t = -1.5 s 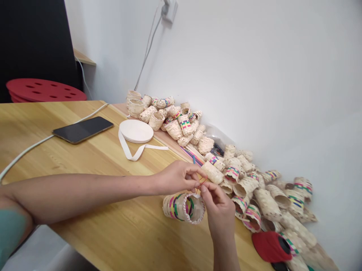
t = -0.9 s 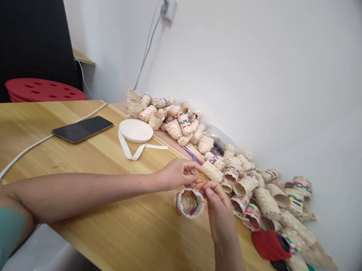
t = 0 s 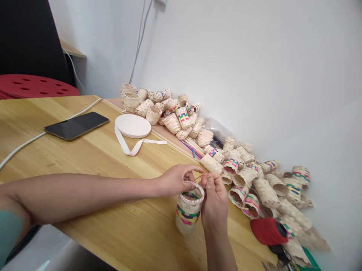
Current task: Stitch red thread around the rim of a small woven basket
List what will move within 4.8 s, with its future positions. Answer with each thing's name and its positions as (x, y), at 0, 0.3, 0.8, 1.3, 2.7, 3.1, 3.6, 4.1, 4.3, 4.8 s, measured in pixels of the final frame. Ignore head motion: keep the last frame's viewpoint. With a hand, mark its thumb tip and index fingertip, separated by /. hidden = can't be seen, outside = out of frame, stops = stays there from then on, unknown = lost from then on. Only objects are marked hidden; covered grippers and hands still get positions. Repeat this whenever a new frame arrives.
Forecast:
small woven basket with colored stripes: (188, 209) (186, 217) (177, 212) (178, 200) (174, 175) (174, 212) (194, 208) (201, 195) stops
needle with red thread: (201, 175) (206, 176) (204, 174) (195, 176) (191, 170) (195, 176) (195, 174) (193, 175) (194, 174) (196, 177)
left hand: (194, 189)/(203, 175) (196, 196)/(206, 177) (191, 180)/(194, 180) (185, 174)/(193, 171) (181, 154)/(187, 159) (180, 187)/(185, 188) (198, 182)/(200, 172) (198, 174)/(190, 176) (201, 173)/(200, 170) (199, 178)/(191, 181)
right hand: (210, 175)/(208, 180) (216, 173)/(213, 177) (208, 173)/(208, 172) (193, 178)/(187, 172) (192, 179)/(187, 178) (200, 178)/(196, 177) (196, 177)/(193, 177) (197, 177)/(195, 178) stops

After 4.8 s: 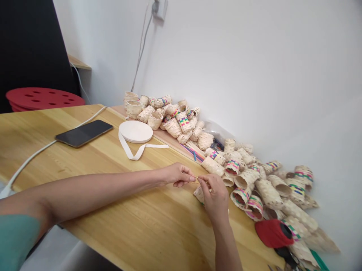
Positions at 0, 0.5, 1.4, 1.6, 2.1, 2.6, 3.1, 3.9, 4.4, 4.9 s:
small woven basket with colored stripes: (201, 196) (201, 196) (212, 209) (220, 218) (225, 198) (177, 179) (169, 174) (172, 173) stops
needle with red thread: (197, 179) (198, 181) (218, 181) (226, 182) (291, 197) (222, 199) (180, 179) (182, 177) stops
left hand: (200, 180)/(192, 183) (201, 184)/(193, 189) (201, 192)/(198, 191) (207, 218)/(200, 198) (215, 195)/(214, 193) (180, 181)/(185, 179) (174, 177)/(181, 181) (178, 174)/(179, 177) stops
right hand: (200, 178)/(198, 180) (207, 174)/(207, 178) (236, 165)/(233, 163) (242, 167)/(239, 166) (339, 201)/(336, 199) (237, 195)/(233, 193) (183, 182)/(179, 180) (185, 184)/(179, 180) stops

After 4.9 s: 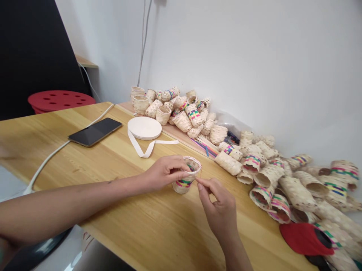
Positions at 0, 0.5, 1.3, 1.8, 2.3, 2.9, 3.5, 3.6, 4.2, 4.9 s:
small woven basket with colored stripes: (186, 175) (186, 175) (189, 169) (189, 170) (187, 173) (187, 174) (187, 166) (187, 165) (185, 175) (186, 175)
needle with red thread: (197, 177) (196, 178) (194, 185) (195, 185) (193, 191) (195, 189) (205, 193) (207, 194) (194, 183) (193, 185)
left hand: (191, 175)/(192, 177) (191, 175)/(192, 177) (190, 182)/(190, 183) (190, 184)/(191, 185) (190, 193)/(188, 192) (189, 191)/(186, 190) (187, 175)/(185, 179) (188, 176)/(187, 179) (190, 179)/(191, 181) (191, 181)/(191, 183)
right hand: (202, 186)/(194, 182) (201, 186)/(194, 182) (196, 186)/(192, 186) (200, 184)/(199, 178) (196, 187)/(194, 192) (199, 185)/(199, 182) unknown

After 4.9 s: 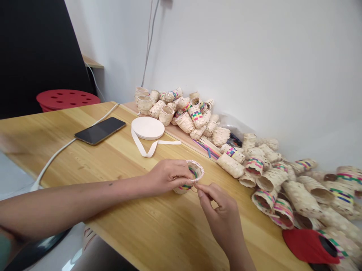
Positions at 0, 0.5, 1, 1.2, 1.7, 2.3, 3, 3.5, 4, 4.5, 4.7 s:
small woven basket with colored stripes: (189, 176) (191, 172) (189, 167) (191, 167) (193, 171) (187, 167) (187, 178) (189, 178) (191, 171) stops
needle with red thread: (196, 187) (193, 190) (195, 189) (197, 186) (195, 191) (209, 200) (199, 182) (199, 184) (199, 185) (198, 185) (196, 186)
left hand: (194, 182)/(193, 184) (193, 185)/(189, 188) (191, 184)/(189, 184) (192, 185)/(194, 184) (193, 193)/(191, 191) (190, 179)/(189, 181) (190, 178)/(190, 180) (192, 180)/(191, 182) (192, 180)/(191, 183) stops
right hand: (201, 191)/(193, 189) (198, 191)/(192, 193) (197, 187)/(200, 185) (202, 186)/(203, 179) (200, 187)/(196, 189) (239, 208)/(233, 211) (204, 188)/(200, 188) (204, 190)/(198, 188) (204, 191)/(198, 191) (200, 191)/(197, 193) (198, 189)/(195, 192)

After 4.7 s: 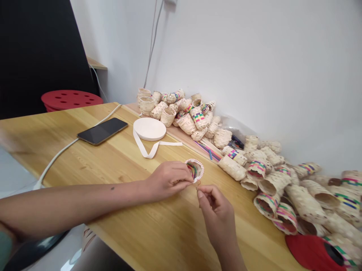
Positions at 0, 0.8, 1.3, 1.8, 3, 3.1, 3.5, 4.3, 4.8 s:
small woven basket with colored stripes: (193, 171) (194, 170) (191, 178) (192, 179) (193, 172) (192, 170) (187, 182) stops
needle with red thread: (197, 188) (198, 189) (197, 198) (197, 201) (214, 210) (214, 205) (209, 190) (198, 186) (198, 187)
left hand: (194, 184)/(195, 187) (193, 187)/(195, 188) (195, 200)/(192, 200) (196, 201)/(193, 203) (194, 181)/(188, 185) (194, 181)/(189, 184) (194, 182)/(196, 180) (195, 183)/(197, 183) (195, 185)/(198, 184)
right hand: (199, 192)/(197, 195) (203, 188)/(203, 184) (198, 194)/(195, 193) (201, 192)/(201, 200) (257, 251)/(273, 255) (255, 234)/(267, 234) (217, 194)/(217, 191) (201, 195)/(195, 190) (202, 195)/(195, 194)

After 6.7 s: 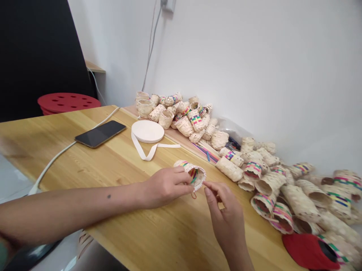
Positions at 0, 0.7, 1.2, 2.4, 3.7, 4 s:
small woven basket with colored stripes: (191, 174) (193, 185) (194, 182) (190, 182) (190, 170) (189, 172)
needle with red thread: (195, 193) (198, 201) (198, 196) (199, 189) (197, 190) (195, 193)
left hand: (191, 191)/(193, 191) (194, 200)/(193, 203) (195, 194)/(195, 196) (188, 181)/(191, 182) (189, 185)/(193, 186) (191, 191)/(193, 191)
right hand: (206, 190)/(202, 185) (207, 190)/(202, 195) (205, 194)/(205, 192) (202, 194)/(197, 194) (197, 192)/(198, 191) (201, 191)/(203, 182)

